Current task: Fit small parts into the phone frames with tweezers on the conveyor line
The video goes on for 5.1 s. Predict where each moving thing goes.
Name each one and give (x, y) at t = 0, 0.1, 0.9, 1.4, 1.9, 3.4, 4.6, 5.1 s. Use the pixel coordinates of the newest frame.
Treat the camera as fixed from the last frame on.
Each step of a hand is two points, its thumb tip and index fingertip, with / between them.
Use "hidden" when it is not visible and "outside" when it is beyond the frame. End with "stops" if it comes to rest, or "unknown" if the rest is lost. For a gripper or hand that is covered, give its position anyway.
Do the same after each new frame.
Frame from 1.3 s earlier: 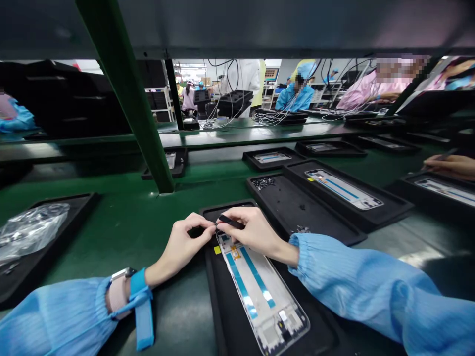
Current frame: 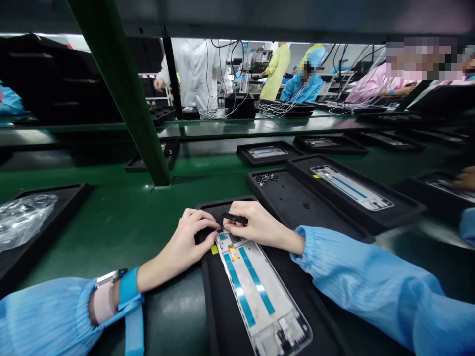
black tweezers: (235, 218) (234, 221) (232, 206) (234, 198) (241, 196) (232, 206) hidden (245, 148)
black tray with phone frame: (258, 289) (258, 289) (258, 289) (258, 289) (258, 289) (258, 289) hidden (198, 172)
black tray with phone frame: (267, 152) (267, 152) (267, 152) (267, 152) (267, 152) (267, 152) (237, 154) (206, 139)
left hand: (215, 232)/(221, 229) (215, 232)/(220, 230) (217, 233)/(223, 232) (217, 234)/(220, 237) stops
right hand: (228, 224)/(228, 228) (228, 225)/(228, 228) (229, 227)/(227, 228) (227, 210)/(226, 214) (224, 207)/(229, 209) (221, 219)/(223, 221) (210, 164)/(215, 160) (230, 155)/(238, 157)

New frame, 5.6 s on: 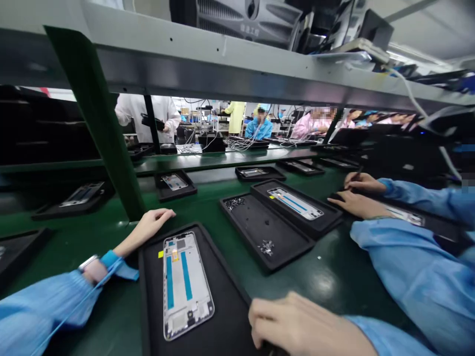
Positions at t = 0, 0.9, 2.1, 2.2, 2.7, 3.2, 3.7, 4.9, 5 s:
black tweezers: (227, 189) (243, 198) (251, 198) (253, 197) (250, 201) (248, 202) (248, 202) (212, 217) (211, 221)
black tray with phone frame: (189, 287) (218, 282) stops
left hand: (172, 210)/(174, 213) (196, 229)/(194, 236) (197, 230)/(196, 235) (196, 230)/(195, 235) (197, 230)/(195, 235) (197, 230)/(196, 235) (196, 230)/(195, 235) (198, 227)/(200, 236) (198, 228)/(200, 236)
right hand: (262, 348)/(260, 345) (241, 202)/(240, 203) (246, 203)/(248, 205) (247, 202)/(249, 204) (246, 208)/(245, 208) (244, 207)/(248, 208) (244, 205)/(246, 207) (199, 226)/(200, 231) (200, 227)/(201, 233)

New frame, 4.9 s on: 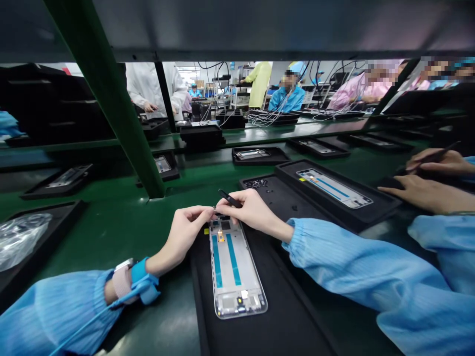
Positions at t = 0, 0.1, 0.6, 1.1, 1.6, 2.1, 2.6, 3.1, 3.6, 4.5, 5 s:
black tweezers: (230, 199) (229, 203) (231, 199) (228, 209) (225, 231) (223, 234) (222, 233) (220, 216) (243, 199) (226, 213) (231, 206)
left hand: (215, 208)/(217, 217) (216, 210)/(217, 218) (209, 224)/(214, 207) (209, 231)/(214, 207) (205, 246)/(212, 222) (207, 243)/(213, 230) (208, 245)/(218, 242) (212, 244)/(219, 244) (213, 243)/(217, 241) (209, 241)/(216, 243) (209, 242)/(219, 235)
right hand: (217, 208)/(217, 213) (217, 208)/(218, 214) (225, 209)/(224, 212) (227, 215)/(223, 217) (225, 236)/(220, 235) (224, 237)/(221, 236) (224, 237)/(220, 236) (222, 233)/(219, 235) (230, 190)/(227, 215) (214, 224)/(216, 227) (218, 218)/(221, 220)

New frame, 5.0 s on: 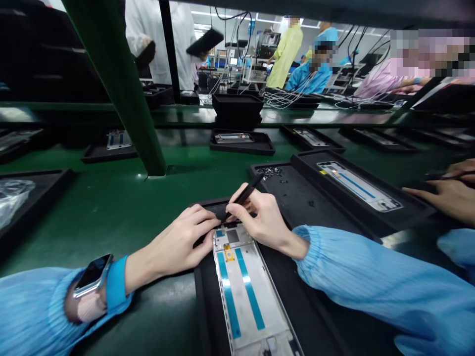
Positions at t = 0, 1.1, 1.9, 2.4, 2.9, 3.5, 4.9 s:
black tweezers: (244, 195) hidden (276, 149) (286, 163) (291, 170) (284, 172) (241, 186)
black tray with phone frame: (249, 289) hidden hidden (216, 127) stops
black tray with phone frame: (237, 140) (227, 138) (220, 126) (225, 286) (244, 286) stops
right hand: (227, 206)/(231, 209) (234, 144)/(236, 141) (279, 152)/(266, 152) (275, 227)/(254, 228) (284, 179)/(282, 178) (276, 176)/(275, 179) (227, 195)/(224, 199)

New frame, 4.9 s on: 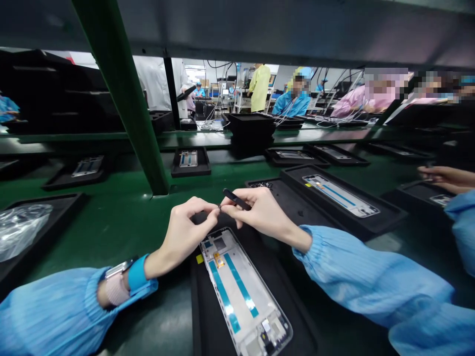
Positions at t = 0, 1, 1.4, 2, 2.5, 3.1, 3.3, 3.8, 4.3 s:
black tweezers: (237, 200) (226, 226) (223, 231) (217, 238) (218, 219) (236, 207) (228, 209) stops
left hand: (219, 211)/(222, 214) (208, 236)/(213, 240) (207, 237)/(212, 240) (206, 242)/(213, 244) (211, 243)/(212, 250) (208, 239)/(207, 249) (207, 237)/(204, 249) (207, 236)/(203, 249) (207, 238)/(211, 242)
right hand: (226, 208)/(223, 212) (220, 234)/(219, 238) (219, 237)/(217, 238) (218, 240)/(215, 241) (221, 236)/(217, 238) (218, 211)/(218, 220) (214, 223)/(218, 220) stops

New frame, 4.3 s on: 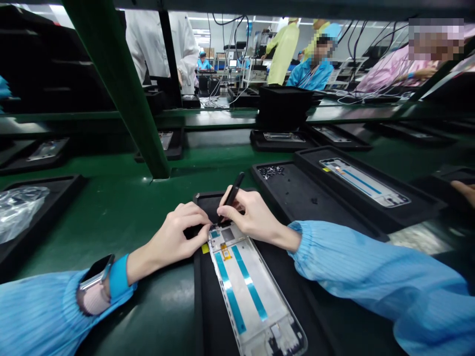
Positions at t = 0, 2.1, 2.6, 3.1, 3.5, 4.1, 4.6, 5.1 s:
black tweezers: (232, 195) hidden hidden hidden (282, 161) (283, 161) (297, 187) (308, 175)
black tray with phone frame: (282, 138) (271, 137) (246, 129) (215, 262) (240, 268) stops
left hand: (208, 226)/(213, 230) (196, 170)/(196, 161) (195, 162)/(195, 155) (196, 186)/(197, 183) (216, 193)/(219, 193) (214, 192)/(218, 193) (275, 211)/(279, 216) (273, 220)/(264, 225)
right hand: (218, 208)/(222, 211) (237, 143)/(244, 140) (248, 149)/(249, 142) unknown

